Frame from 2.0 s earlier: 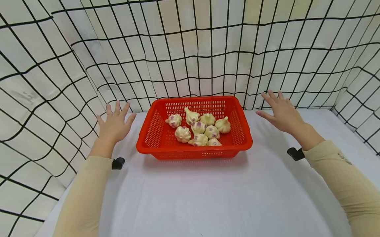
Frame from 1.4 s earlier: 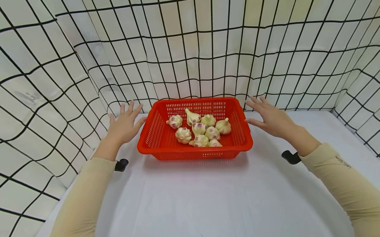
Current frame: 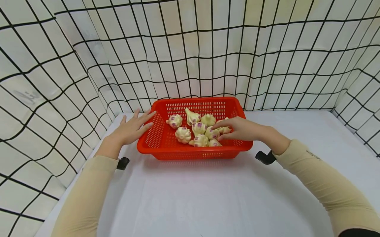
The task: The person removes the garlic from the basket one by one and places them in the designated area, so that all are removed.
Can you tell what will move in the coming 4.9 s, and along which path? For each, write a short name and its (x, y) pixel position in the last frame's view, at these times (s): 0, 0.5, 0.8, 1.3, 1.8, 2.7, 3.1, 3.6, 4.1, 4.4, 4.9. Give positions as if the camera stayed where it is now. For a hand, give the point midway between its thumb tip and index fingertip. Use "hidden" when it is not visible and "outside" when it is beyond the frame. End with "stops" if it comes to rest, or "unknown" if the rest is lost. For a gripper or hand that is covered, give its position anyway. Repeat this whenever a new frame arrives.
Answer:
garlic bulb: (215, 144) (215, 144) (214, 143) (214, 143) (216, 142) (217, 136) (217, 133) (221, 128) (229, 121) (236, 116) (249, 108)
right hand: (208, 135) (204, 140) (204, 144) (203, 147) (205, 144) (210, 135) (211, 132) (216, 128) (225, 122) (232, 117) (244, 108)

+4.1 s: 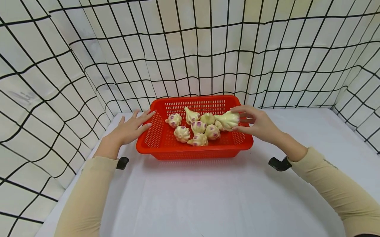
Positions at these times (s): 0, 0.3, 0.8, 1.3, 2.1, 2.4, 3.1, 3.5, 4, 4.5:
garlic bulb: (229, 120) (236, 115) (249, 107) (263, 102) (280, 99) (284, 100) (295, 103) (300, 105) (303, 108) (303, 111)
right hand: (225, 121) (232, 115) (244, 106) (258, 102) (276, 101) (279, 101) (291, 104) (295, 105) (297, 109) (297, 112)

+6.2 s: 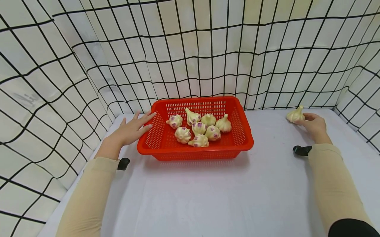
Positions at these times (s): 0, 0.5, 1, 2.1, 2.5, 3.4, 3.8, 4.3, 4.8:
right hand: (291, 117) (293, 118) (298, 118) (296, 111) (290, 108) (271, 104) (262, 104) (245, 108) (233, 107)

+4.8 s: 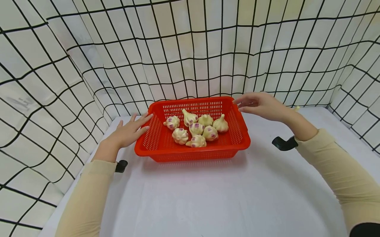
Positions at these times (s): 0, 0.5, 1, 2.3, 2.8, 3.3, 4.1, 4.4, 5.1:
right hand: (230, 107) (219, 103) (206, 104) (197, 125) (199, 131) (200, 133) stops

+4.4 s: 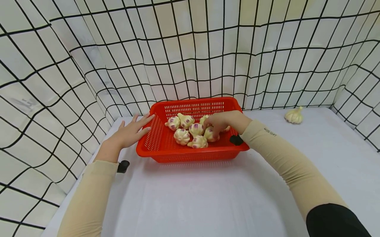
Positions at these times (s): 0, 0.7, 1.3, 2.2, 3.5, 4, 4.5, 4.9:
garlic bulb: (211, 134) (213, 133) (213, 130) (216, 126) (229, 115) (236, 108) (245, 103) (250, 102)
right hand: (200, 135) (202, 134) (203, 131) (207, 127) (221, 117) (230, 110) (238, 104) (244, 103)

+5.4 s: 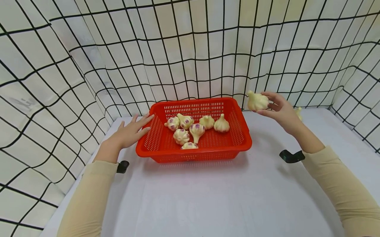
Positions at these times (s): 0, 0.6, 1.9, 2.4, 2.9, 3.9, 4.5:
garlic bulb: (258, 102) (266, 103) (290, 105) (298, 106) (308, 107) (316, 111) (316, 114)
right hand: (251, 103) (259, 103) (282, 107) (289, 105) (298, 107) (304, 111) (309, 114)

